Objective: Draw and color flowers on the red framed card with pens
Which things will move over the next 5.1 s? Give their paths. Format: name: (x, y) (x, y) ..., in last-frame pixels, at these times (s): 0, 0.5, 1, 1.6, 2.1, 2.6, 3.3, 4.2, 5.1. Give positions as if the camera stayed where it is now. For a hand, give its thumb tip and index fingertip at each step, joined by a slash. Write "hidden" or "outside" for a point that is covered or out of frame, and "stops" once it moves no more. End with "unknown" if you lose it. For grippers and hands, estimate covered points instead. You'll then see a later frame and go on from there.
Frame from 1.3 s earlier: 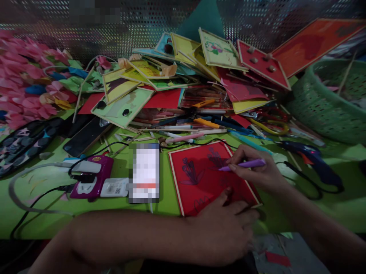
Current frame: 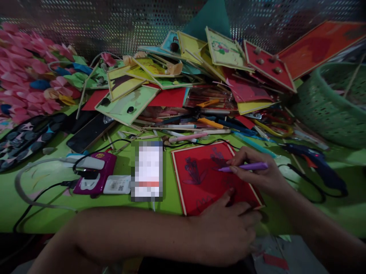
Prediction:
purple pen: (244, 167) (241, 167) (248, 165) (249, 165) (251, 163) (268, 149) (278, 142) (264, 197) (258, 196)
left hand: (255, 245)/(249, 233) (252, 244)/(248, 233) (254, 244)/(249, 233) (255, 244)/(249, 232) (257, 246)/(250, 230) (255, 246)/(248, 228) outside unknown
right hand: (229, 168)/(235, 169) (227, 167)/(233, 168) (233, 165)/(240, 167) (235, 164)/(242, 168) (237, 162)/(244, 166) (254, 145)/(260, 148) (261, 139)/(268, 140) (254, 192)/(258, 194) (250, 190)/(256, 193)

